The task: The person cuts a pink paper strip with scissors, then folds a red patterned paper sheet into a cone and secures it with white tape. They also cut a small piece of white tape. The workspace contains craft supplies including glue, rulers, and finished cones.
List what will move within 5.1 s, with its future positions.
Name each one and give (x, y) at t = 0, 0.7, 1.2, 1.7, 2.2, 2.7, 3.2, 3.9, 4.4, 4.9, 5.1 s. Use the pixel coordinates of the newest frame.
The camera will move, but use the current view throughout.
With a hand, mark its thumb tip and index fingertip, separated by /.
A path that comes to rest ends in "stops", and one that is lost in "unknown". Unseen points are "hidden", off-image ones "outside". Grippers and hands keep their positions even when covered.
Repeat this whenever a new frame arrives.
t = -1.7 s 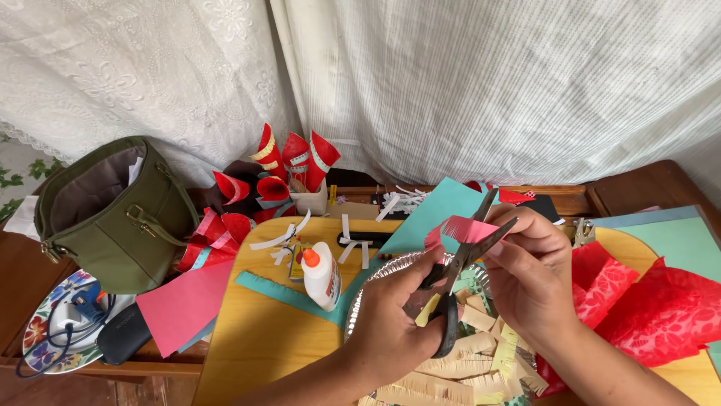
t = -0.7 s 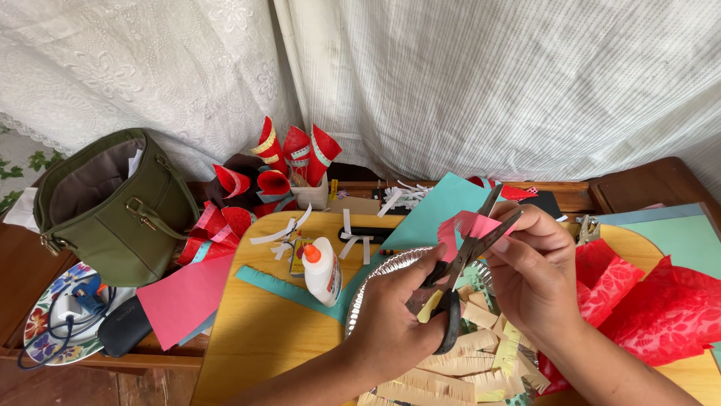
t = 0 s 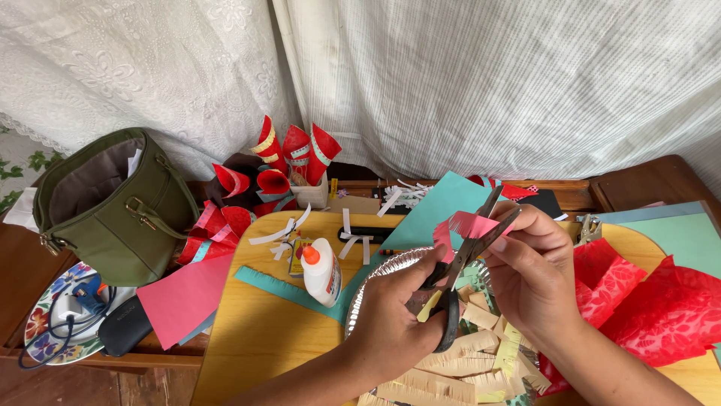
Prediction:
left hand: (459, 304)/(451, 247) (461, 296)/(457, 254) (462, 299)/(459, 256) (456, 299)/(458, 281) (460, 299)/(457, 259) (462, 298)/(458, 262) (456, 294)/(457, 269) (460, 299)/(459, 265) (455, 301)/(463, 263) (457, 304)/(459, 260) (458, 299)/(459, 256)

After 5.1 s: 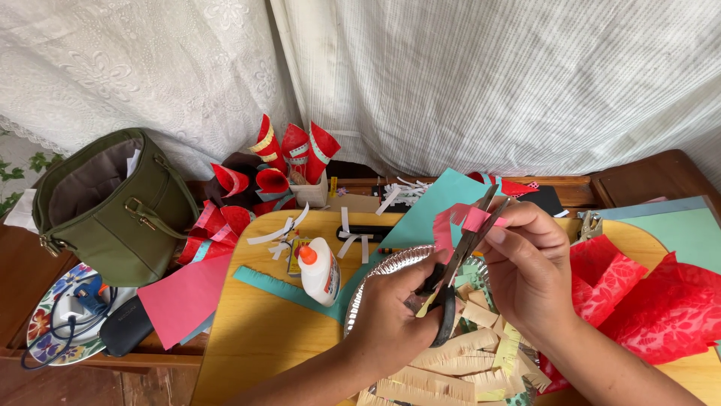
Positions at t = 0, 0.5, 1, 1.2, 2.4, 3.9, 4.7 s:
left hand: (456, 297)/(457, 254) (458, 299)/(458, 260) (452, 292)/(458, 260) (447, 293)/(457, 273) (454, 298)/(465, 268) (454, 290)/(461, 267) (452, 298)/(461, 273)

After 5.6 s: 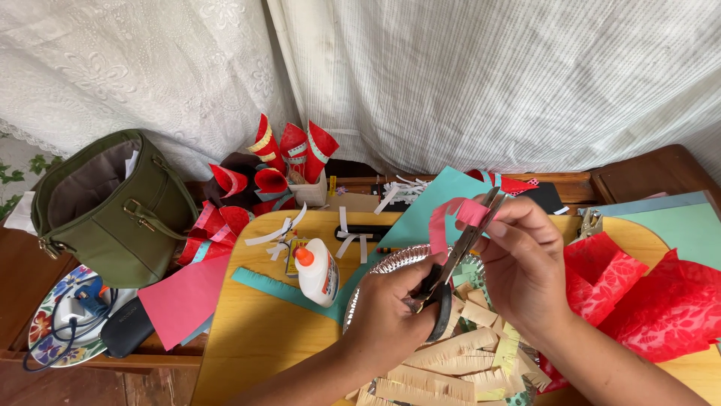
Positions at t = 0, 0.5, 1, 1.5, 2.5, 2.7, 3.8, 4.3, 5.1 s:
black-handled scissors: (461, 245) (461, 284) (454, 284) (445, 279) (443, 276) stops
pink fringed paper strip: (453, 205) (475, 235) (471, 223) (472, 215) (468, 213) stops
left hand: (448, 291)/(452, 268) (439, 315)/(440, 307) (428, 320)/(442, 282) (401, 316)/(428, 276) (404, 310)/(427, 282) (404, 306)/(422, 272) (394, 308)/(418, 265) stops
right hand: (497, 225)/(496, 213) (532, 276)/(496, 212) (506, 279)/(479, 250) (503, 268)/(477, 237) (495, 266)/(474, 233) (494, 266)/(473, 232) (491, 267)/(470, 230) stops

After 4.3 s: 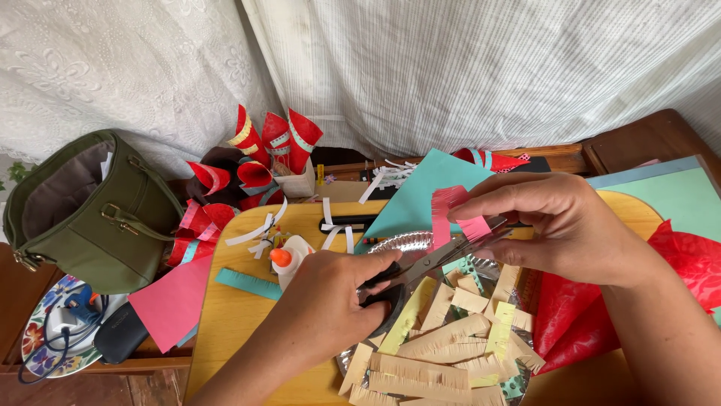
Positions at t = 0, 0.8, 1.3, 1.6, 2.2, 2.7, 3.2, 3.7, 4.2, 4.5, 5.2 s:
left hand: (377, 302)/(403, 259) (380, 303)/(404, 260) (368, 308)/(404, 253) (371, 305)/(407, 256) (373, 301)/(401, 260) (376, 311)/(412, 265) (375, 308)/(409, 261) (372, 315)/(398, 286) (377, 309)/(404, 270) (371, 312)/(401, 252) (375, 315)/(396, 287)
right hand: (476, 255)/(453, 214) (478, 253)/(454, 214) (484, 253)/(463, 210) (484, 255)/(459, 211) (478, 256)/(455, 216) (479, 266)/(456, 223) (478, 266)/(453, 225) (481, 271)/(456, 226) (477, 271)/(453, 230) (485, 265)/(456, 225) (478, 274)/(451, 231)

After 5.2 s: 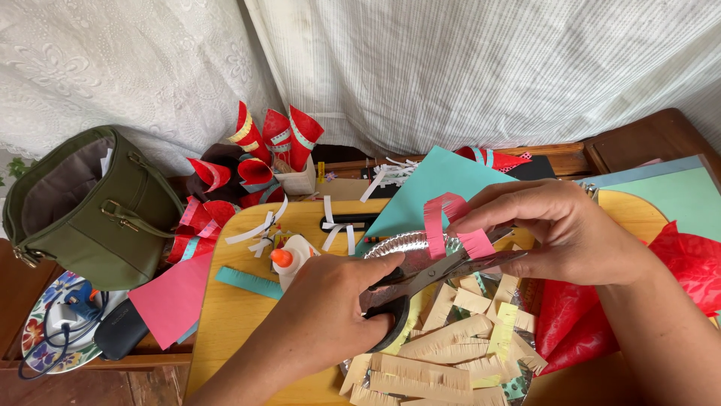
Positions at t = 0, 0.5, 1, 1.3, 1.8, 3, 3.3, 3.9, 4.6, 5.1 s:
black-handled scissors: (431, 274) (431, 274) (430, 271) (427, 270) (429, 271) (427, 272) (428, 272) (418, 277) (417, 317) (398, 312)
pink fringed paper strip: (445, 202) (447, 203) (447, 202) (450, 200) (451, 199) (446, 200) (446, 200) (446, 199) (456, 191) (443, 191)
left hand: (377, 315)/(399, 287) (375, 315)/(400, 281) (377, 313)/(415, 257) (376, 310)/(411, 247) (377, 313)/(415, 258) (378, 309)/(401, 272) (376, 309)/(399, 266) (362, 320)/(381, 292) (376, 348)/(373, 311) (365, 340)/(356, 322)
right hand: (483, 274)/(456, 231) (484, 274)/(458, 230) (487, 269)/(462, 228) (489, 270)/(466, 225) (486, 258)/(467, 223) (486, 266)/(458, 227) (484, 264)/(457, 226) (485, 261)/(456, 225) (502, 231)/(468, 212) (473, 228)/(457, 215)

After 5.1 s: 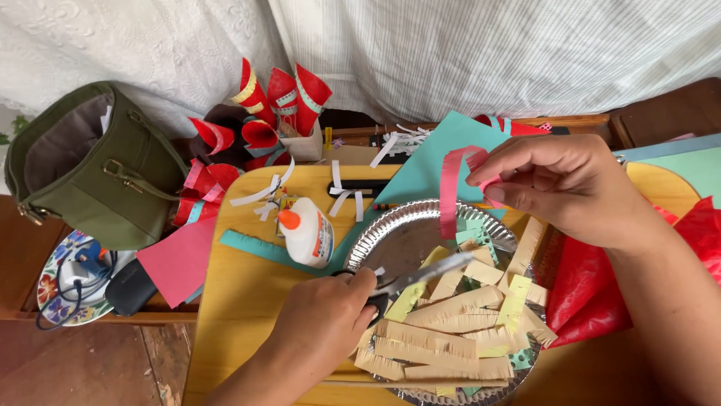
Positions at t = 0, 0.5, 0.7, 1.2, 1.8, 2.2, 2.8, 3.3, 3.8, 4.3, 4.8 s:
black-handled scissors: (403, 282) (385, 266) (384, 267) (381, 268) (388, 261) (367, 264) stops
pink fringed paper strip: (462, 156) (430, 204) (432, 203) (435, 197) (439, 216) stops
red patterned paper cone: (586, 268) (586, 268) (586, 268) (586, 268) (586, 268) (586, 268) (707, 190) (526, 188) (452, 181) (465, 224) (464, 225)
left hand: (370, 308)/(362, 290) (349, 283)/(360, 270) (347, 297)/(359, 275) (353, 289)/(362, 268) (380, 276)/(377, 259) (580, 281)/(595, 233) (603, 211)/(573, 215) (500, 224)/(483, 224) (454, 226)/(442, 223) (358, 211)/(360, 198) (382, 247)/(387, 234)
right hand: (492, 196)/(477, 181) (454, 238)/(420, 198) (453, 233)/(424, 196) (459, 227)/(429, 194) (656, 156)/(645, 145) (641, 157)/(608, 153) (664, 91)/(656, 68) (550, 226)/(494, 151) (441, 256)/(444, 224) (470, 324)/(434, 285) (466, 328)/(431, 288)

